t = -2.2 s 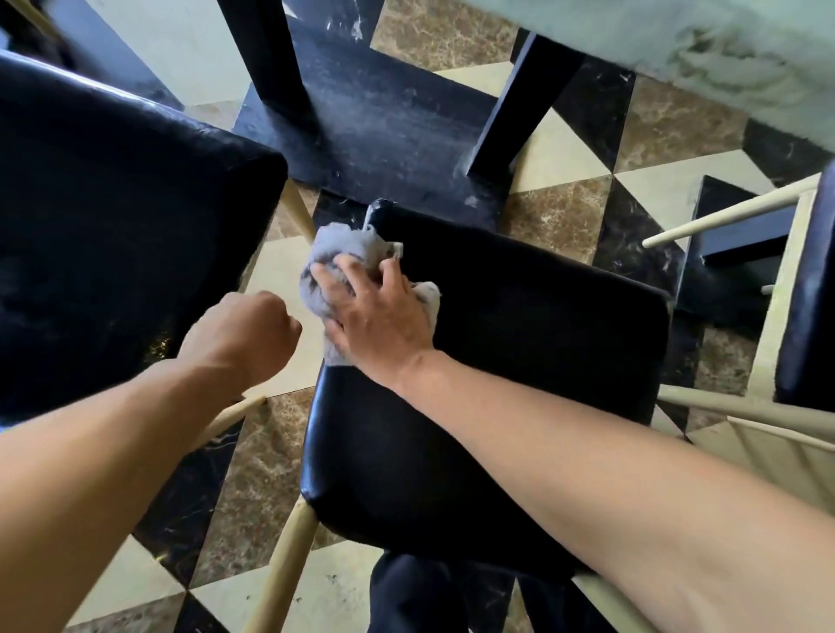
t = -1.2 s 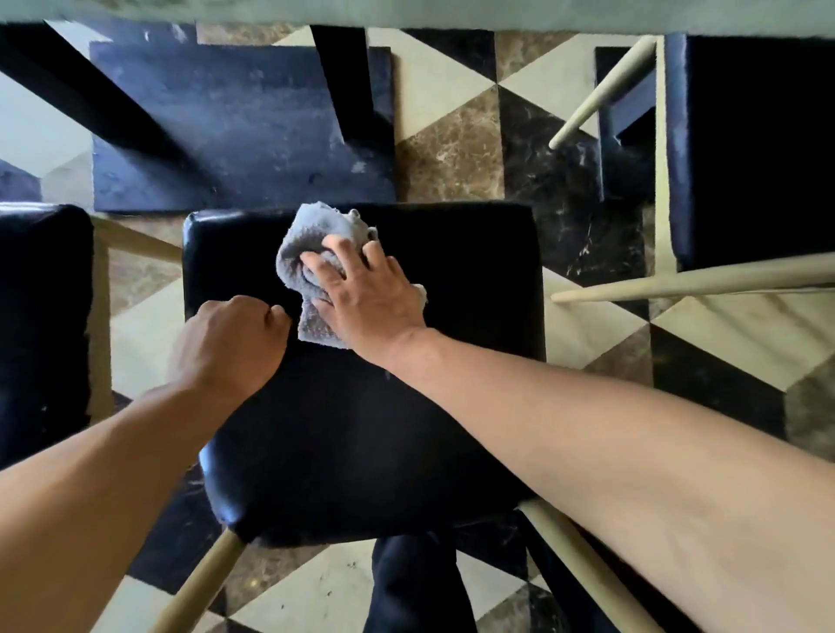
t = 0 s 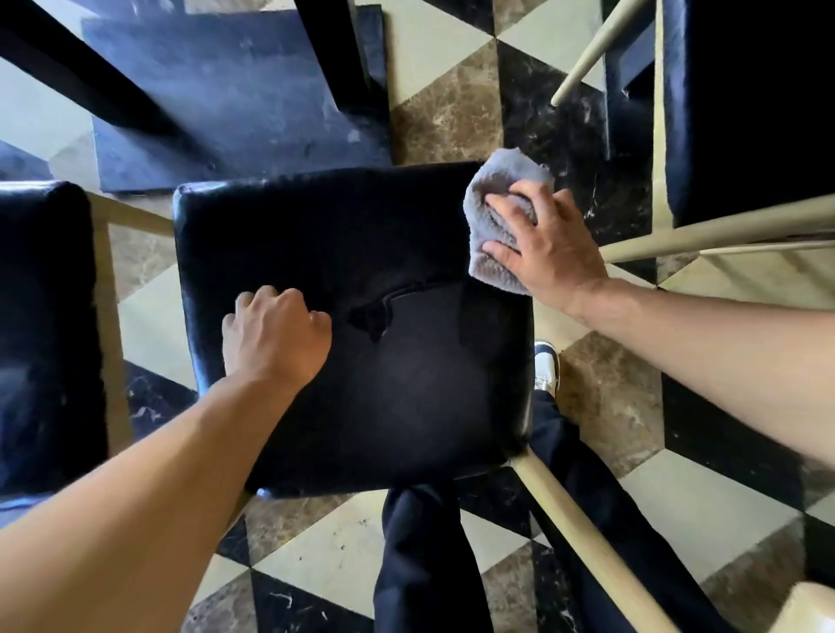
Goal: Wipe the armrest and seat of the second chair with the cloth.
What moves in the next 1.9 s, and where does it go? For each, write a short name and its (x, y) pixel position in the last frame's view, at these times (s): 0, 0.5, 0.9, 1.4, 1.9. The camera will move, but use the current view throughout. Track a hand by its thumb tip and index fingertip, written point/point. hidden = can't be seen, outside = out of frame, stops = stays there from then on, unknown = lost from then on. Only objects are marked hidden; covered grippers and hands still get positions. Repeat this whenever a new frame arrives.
gray cloth: (506, 215) (441, 312) (334, 332) (322, 256) (263, 343)
left hand: (310, 306)/(298, 330) (278, 354)/(263, 355) (227, 344)/(207, 356) (193, 366)/(179, 381) (168, 371)/(168, 391)
right hand: (489, 248)/(496, 203) (423, 352)/(412, 302) (320, 372)/(304, 326) (299, 288)/(295, 247) (268, 374)/(241, 351)

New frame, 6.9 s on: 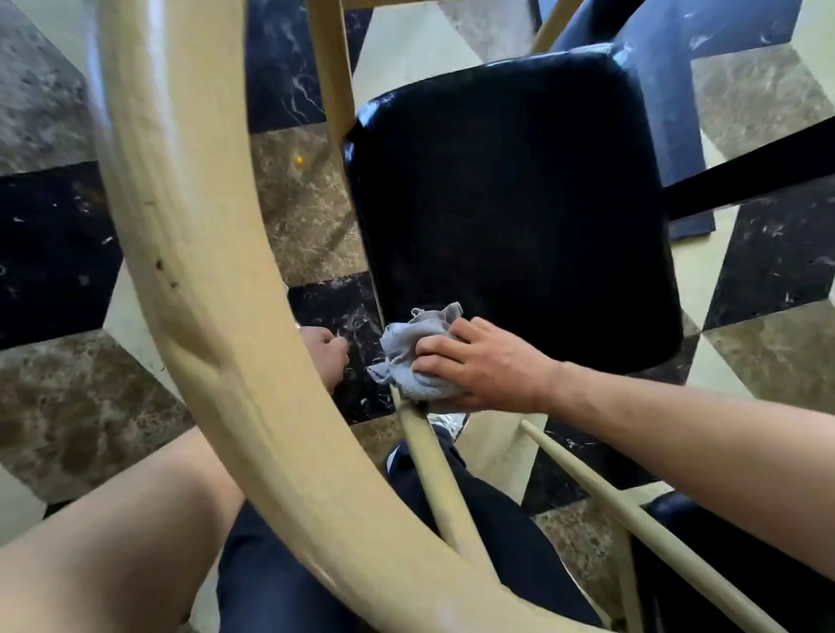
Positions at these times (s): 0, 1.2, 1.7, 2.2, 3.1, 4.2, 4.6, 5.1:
gray cloth: (417, 355) (540, 334) (471, 374) (569, 353) (494, 265) (596, 409) (495, 378) (552, 375)
left hand: (341, 347)/(348, 366) (372, 394)/(376, 410) (366, 405)/(386, 408) (398, 339)/(413, 350) (169, 289)/(188, 310) (642, 294)/(626, 283) (559, 259)/(566, 241) (570, 234)/(589, 221)
right hand: (429, 403)/(417, 362) (525, 338)/(551, 316) (468, 412)/(472, 369) (571, 400)/(564, 345) (477, 253)/(489, 189) (649, 386)/(651, 419) (532, 387)/(524, 427) (578, 386)/(563, 397)

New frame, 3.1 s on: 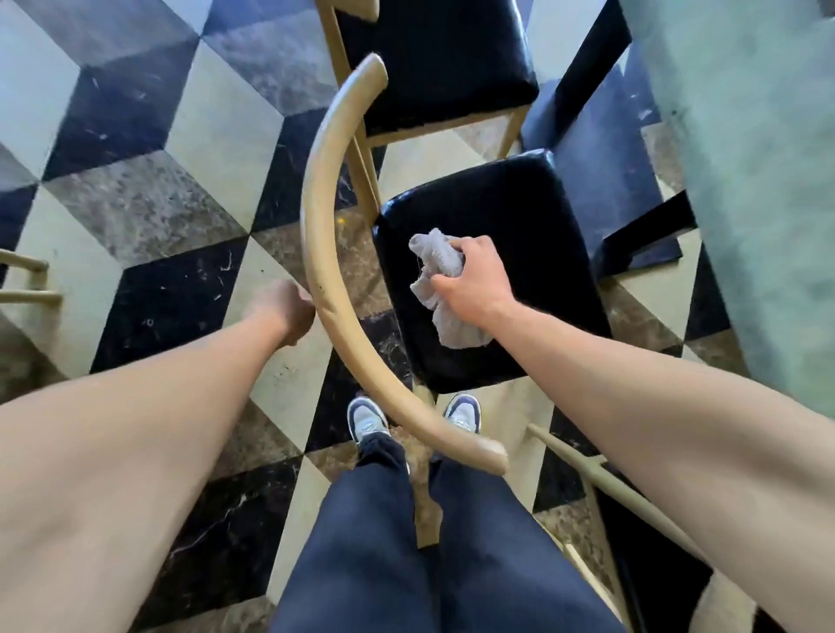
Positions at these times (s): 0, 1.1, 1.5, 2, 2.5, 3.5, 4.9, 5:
gray cloth: (444, 287) (531, 373) (477, 365) (520, 363) (587, 245) (507, 137) (579, 315) (560, 315)
left hand: (299, 307)/(306, 316) (532, 298)/(524, 293) (506, 284)/(510, 272) (518, 268)/(532, 258) (505, 224)/(518, 207) (460, 116)/(451, 122) (481, 185)/(476, 188) (486, 199)/(478, 202)
right hand: (432, 281)/(440, 251) (560, 355)/(574, 381) (501, 369)/(501, 399) (535, 368)/(529, 378) (590, 238)/(587, 253) (493, 146)/(499, 134) (569, 301)/(589, 324) (547, 303)/(564, 325)

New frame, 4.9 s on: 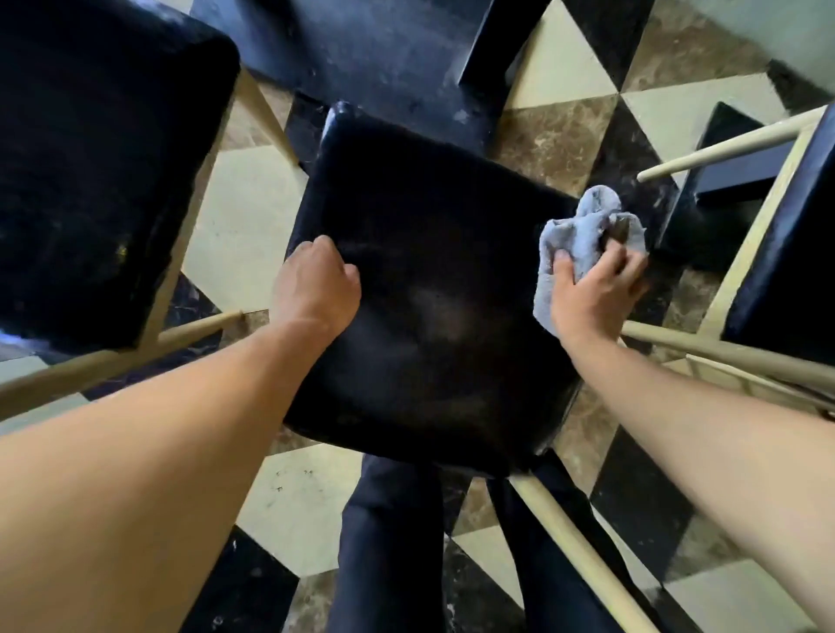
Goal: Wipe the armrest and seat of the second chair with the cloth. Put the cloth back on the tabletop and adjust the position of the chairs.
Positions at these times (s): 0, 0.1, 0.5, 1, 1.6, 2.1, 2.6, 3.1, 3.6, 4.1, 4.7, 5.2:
gray cloth: (584, 255) (568, 278) (514, 422) outside outside outside outside hidden hidden hidden outside hidden
left hand: (335, 259)/(331, 264) (359, 268)/(354, 278) (452, 363)/(443, 388) (466, 509)/(454, 531) outside outside outside unknown
right hand: (561, 254)/(602, 250) (544, 284)/(581, 280) (525, 445)/(517, 405) outside outside outside outside/(107, 610) unknown

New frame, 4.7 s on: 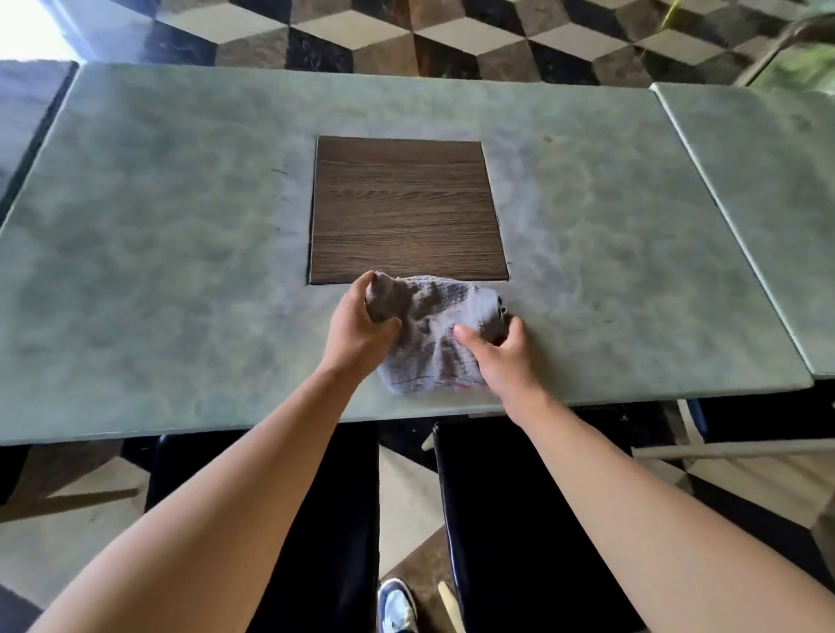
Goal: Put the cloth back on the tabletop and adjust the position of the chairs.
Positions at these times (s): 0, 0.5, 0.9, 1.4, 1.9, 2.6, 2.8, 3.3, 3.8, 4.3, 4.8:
wooden chair with black seat: (274, 522) (274, 522) (274, 522) (274, 522) (261, 538) (268, 522) (262, 519) (263, 473) (258, 442) (251, 444) (272, 427)
left hand: (394, 327)/(376, 276) (357, 428)/(337, 414) outside outside outside outside outside outside (26, 469)/outside (33, 463)/(12, 467) (1, 555)/(1, 573)
right hand: (457, 331)/(489, 323) (505, 408)/(509, 400) outside outside outside outside outside (379, 566)/(381, 576) (361, 452)/(361, 458) (364, 454)/(363, 447) (423, 560)/(417, 558)

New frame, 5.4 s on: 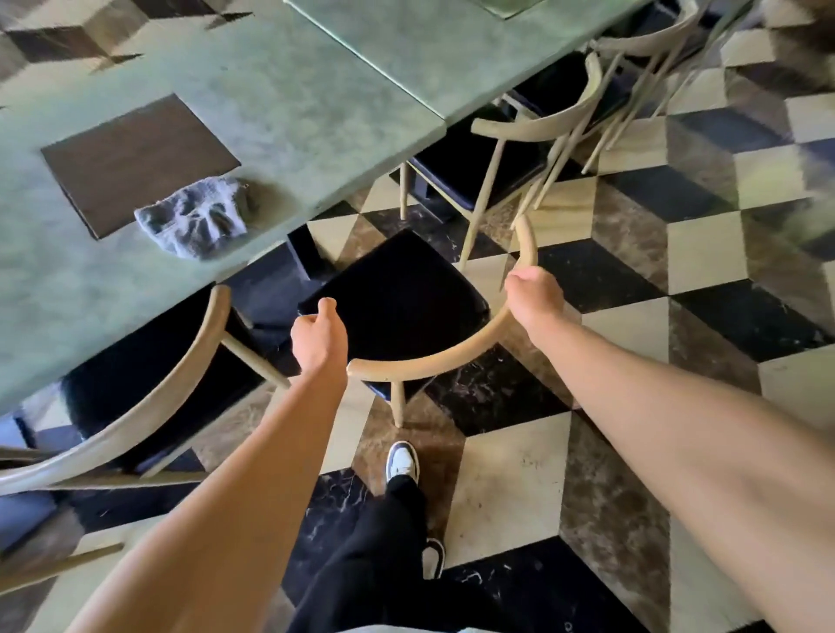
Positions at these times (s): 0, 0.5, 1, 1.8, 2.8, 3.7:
wooden chair with black seat: (395, 313) (399, 303) (397, 314) (397, 314) (370, 284) (364, 288)
left hand: (326, 302)/(338, 325) (393, 264)/(399, 272) (376, 342)/(362, 356) (356, 338)/(358, 335) (263, 265)/(279, 263) (254, 267)/(267, 259)
right hand: (513, 277)/(505, 281) (519, 252)/(515, 260) (516, 234)/(530, 217) (521, 215)/(511, 221) (443, 148)/(434, 156) (436, 149)/(427, 155)

